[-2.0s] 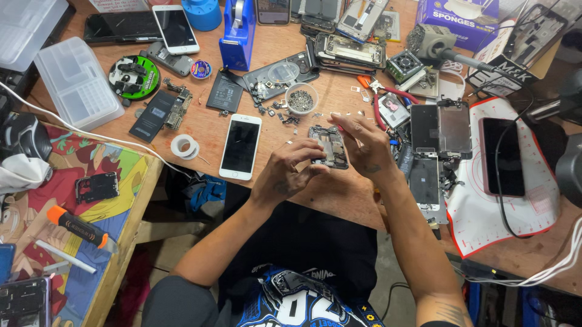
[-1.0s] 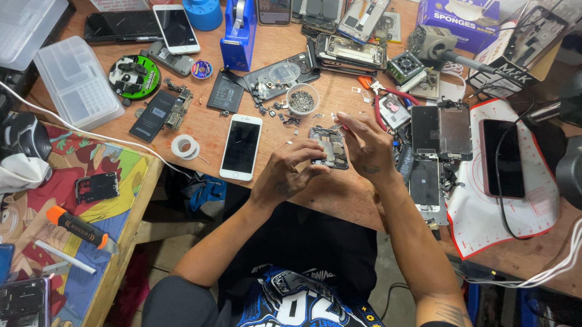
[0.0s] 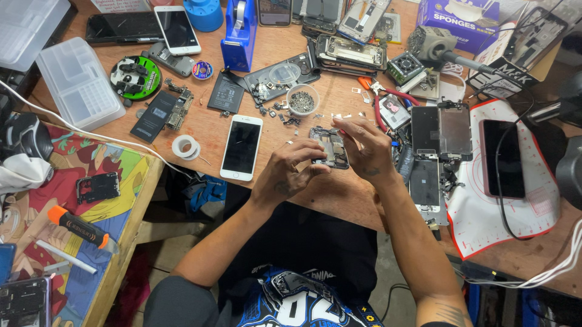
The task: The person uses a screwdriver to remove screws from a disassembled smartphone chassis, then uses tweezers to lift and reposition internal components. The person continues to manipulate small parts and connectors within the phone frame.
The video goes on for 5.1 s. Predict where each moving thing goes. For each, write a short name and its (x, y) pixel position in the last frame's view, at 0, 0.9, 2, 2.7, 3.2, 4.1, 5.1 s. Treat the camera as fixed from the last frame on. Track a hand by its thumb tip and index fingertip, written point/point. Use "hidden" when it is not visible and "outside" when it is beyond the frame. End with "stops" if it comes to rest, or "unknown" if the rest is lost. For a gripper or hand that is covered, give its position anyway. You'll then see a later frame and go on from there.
left hand: (331, 173)/(325, 157) (329, 168)/(325, 154) (327, 159)/(321, 148) (328, 163)/(322, 149) stops
right hand: (340, 133)/(336, 119) (336, 147)/(328, 142) (332, 138)/(323, 128) (331, 135)/(326, 119) (334, 130)/(325, 118) (338, 133)/(330, 125) (333, 136)/(325, 121)

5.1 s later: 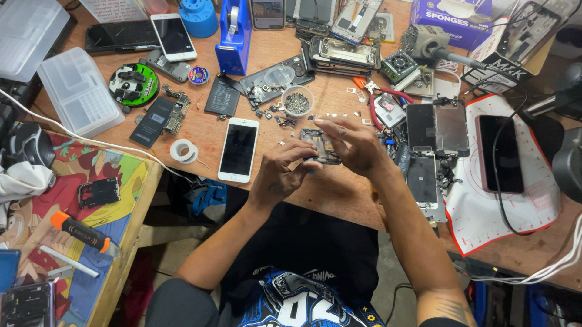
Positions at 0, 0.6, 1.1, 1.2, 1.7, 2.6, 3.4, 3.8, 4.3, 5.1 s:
open smartphone chassis: (320, 148) (320, 148) (321, 150) (321, 150) (320, 156) (322, 169) stops
red-capped silver screwdriver: hidden (326, 133) (329, 133) (329, 130) (337, 122) (353, 117) (366, 110) (365, 112) (365, 112) (338, 136)
left hand: (321, 166)/(316, 152) (323, 167)/(316, 154) (321, 171)/(317, 157) (322, 172)/(317, 159) (323, 189)/(318, 170) (320, 141)/(316, 138) (300, 103)/(304, 98) (330, 150)/(326, 138) (326, 136)/(322, 137) (322, 134)/(319, 137)
right hand: (327, 136)/(318, 122) (327, 134)/(317, 119) (326, 135)/(323, 121) (330, 131)/(324, 113) (336, 124)/(340, 105) (366, 109)/(375, 89) (377, 105)/(395, 85) (377, 107)/(394, 85) (375, 107)/(392, 86) (338, 140)/(335, 127)

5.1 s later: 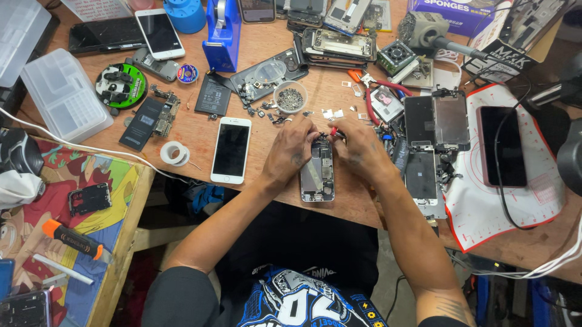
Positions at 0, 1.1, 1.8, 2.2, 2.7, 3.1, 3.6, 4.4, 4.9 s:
red-capped silver screwdriver: (333, 134) (337, 131) (335, 130) (327, 137) (332, 133) (336, 130) (341, 125) (363, 115) (355, 119)
left hand: (316, 132)/(313, 135) (314, 128)/(315, 134) (311, 130)/(313, 139) (305, 140)/(304, 146) (263, 118)/(259, 121) (270, 122)/(268, 118) (272, 126)/(267, 122) (315, 147)/(312, 139) (312, 139)/(311, 137)
right hand: (333, 138)/(330, 124) (328, 136)/(327, 130) (323, 138)/(323, 135) (314, 148)/(319, 144) (324, 136)/(327, 135) (329, 132)/(331, 133) (331, 125)/(337, 123) (353, 108)/(350, 117) (345, 115)/(347, 125)

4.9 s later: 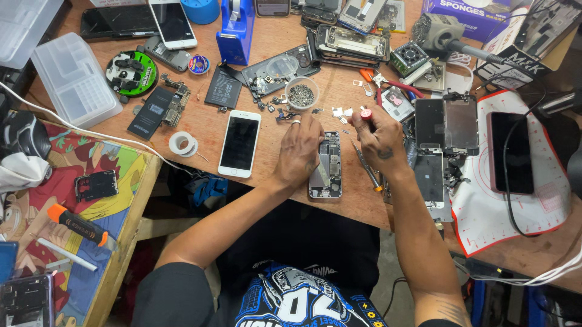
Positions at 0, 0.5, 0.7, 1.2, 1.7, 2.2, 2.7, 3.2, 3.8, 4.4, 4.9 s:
red-capped silver screwdriver: (365, 118) (368, 117) (368, 119) (368, 126) (357, 121) (356, 122) (360, 129) (342, 170) (339, 174) (340, 163) (340, 161)
left hand: (321, 136)/(319, 134) (316, 137)/(318, 135) (314, 136)/(317, 135) (316, 133)/(315, 134) (308, 165)/(316, 160) (325, 182)/(316, 168) (333, 203)/(319, 174) stops
right hand: (355, 113)/(356, 123) (359, 109)/(354, 121) (360, 111)/(351, 123) (373, 108)/(355, 117) (345, 121)/(351, 111) (346, 120)/(364, 85) (353, 124)/(359, 98) (341, 179)/(339, 172) (342, 183)/(340, 177) (343, 178)/(338, 171) (335, 175)/(342, 167)

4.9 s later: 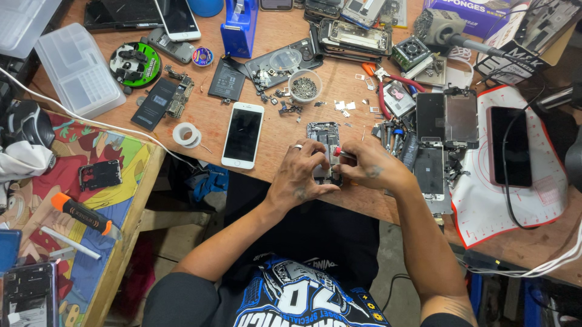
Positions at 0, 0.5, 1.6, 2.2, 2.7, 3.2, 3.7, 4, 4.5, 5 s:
red-capped silver screwdriver: (346, 154) (357, 156) (360, 149) (384, 121) (376, 121) (356, 132) (352, 150) stops
dark gray precision screwdriver: hidden hidden hidden hidden hidden hidden (392, 146) (392, 146) (390, 143) (395, 128)
left hand: (342, 194)/(323, 170) (338, 194)/(322, 169) (338, 191)/(322, 178) (336, 183)/(321, 178) stops
right hand: (340, 168)/(347, 161) (355, 166)/(358, 160) (356, 155)/(359, 146) (374, 121)/(378, 130) (371, 114)/(369, 118) (349, 141)/(358, 112) (427, 125)/(431, 115) (413, 132)/(416, 126) (390, 124)/(396, 115) (388, 120)/(391, 106)

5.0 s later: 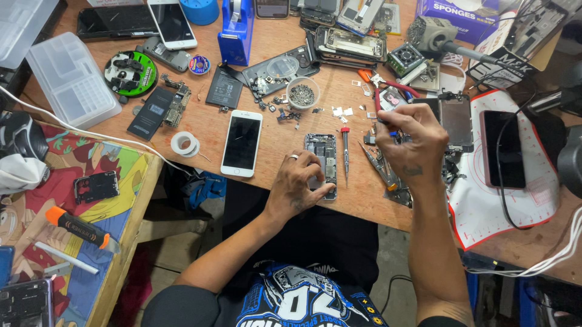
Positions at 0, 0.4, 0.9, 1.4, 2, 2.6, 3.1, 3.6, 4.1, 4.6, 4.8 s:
dark gray precision screwdriver: (388, 133) (365, 141) (375, 125) (380, 127) (385, 121) (350, 116) (345, 118) (344, 120) (346, 119) (340, 122) (339, 122)
left hand: (332, 189)/(318, 183) (331, 188)/(317, 182) (328, 173)/(319, 170) (348, 153)/(343, 149) (304, 93)/(309, 82) (334, 158)/(316, 129) stops
right hand: (381, 124)/(384, 111) (347, 135)/(353, 124) (366, 128)/(396, 108) (373, 128)/(408, 108) (376, 123)/(411, 103) (338, 122)/(357, 95) (335, 125)/(350, 99) (335, 127)/(347, 101) (335, 125)/(350, 101) (328, 129)/(343, 105) (326, 129)/(342, 103)

